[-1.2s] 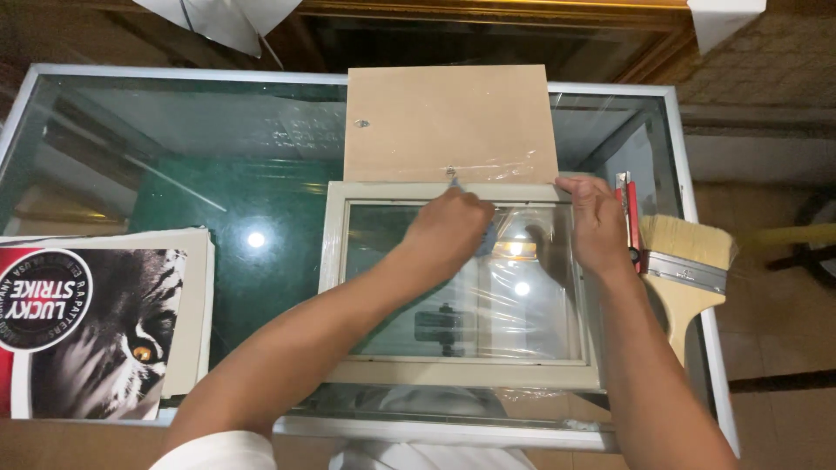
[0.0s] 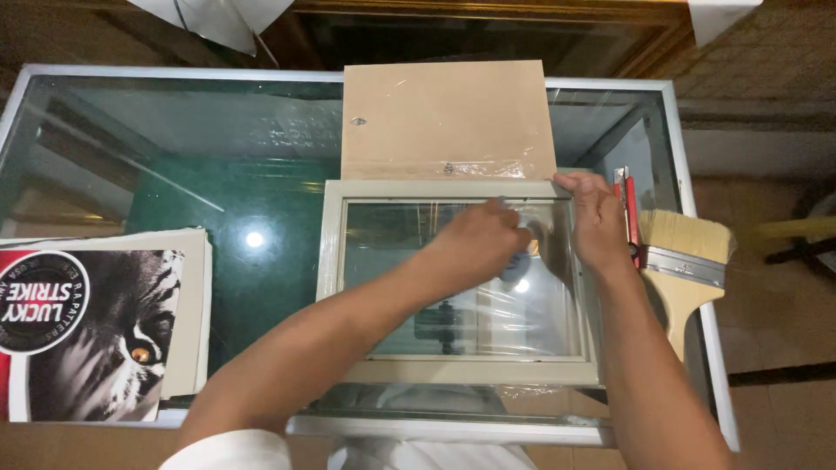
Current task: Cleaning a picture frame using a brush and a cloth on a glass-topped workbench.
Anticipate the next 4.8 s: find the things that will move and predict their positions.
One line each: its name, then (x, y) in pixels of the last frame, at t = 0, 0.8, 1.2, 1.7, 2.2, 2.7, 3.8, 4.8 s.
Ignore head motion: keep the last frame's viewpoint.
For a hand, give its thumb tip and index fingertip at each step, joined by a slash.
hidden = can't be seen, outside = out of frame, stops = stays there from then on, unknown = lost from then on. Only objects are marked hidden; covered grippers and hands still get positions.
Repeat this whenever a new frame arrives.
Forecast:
blue-grey cleaning cloth: (513, 257) (381, 282) (551, 265) (370, 302) (557, 303) (402, 323) (458, 337) hidden
left hand: (503, 249)/(513, 245) (375, 273)/(386, 270) (540, 267)/(550, 253) (363, 304)/(379, 297) (542, 300)/(558, 287) (392, 311)/(406, 314) (453, 341)/(451, 317) (555, 201)/(542, 198)

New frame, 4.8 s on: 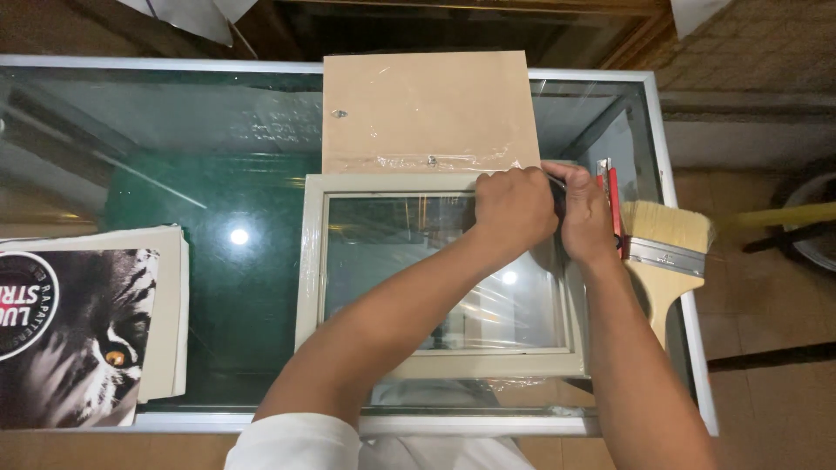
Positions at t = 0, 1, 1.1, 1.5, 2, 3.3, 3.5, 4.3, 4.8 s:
blue-grey cleaning cloth: hidden (520, 209) (520, 212) (533, 246) (457, 211) (386, 296) (372, 313) (451, 265) (375, 279)
left hand: (539, 198)/(527, 195) (510, 208)/(488, 210) (508, 211)/(486, 214) (512, 237)/(509, 235) (449, 223)/(446, 215) (332, 376)/(325, 381) (376, 320)/(381, 311) (320, 203)/(319, 174) (322, 200)/(324, 175)
right hand: (582, 172)/(540, 166) (540, 199)/(539, 179) (538, 199)/(538, 179) (537, 197)/(537, 178) (539, 197)/(539, 178) (543, 201)/(541, 181) (542, 198)/(541, 178) (462, 286)/(450, 252) (343, 318)/(347, 259)

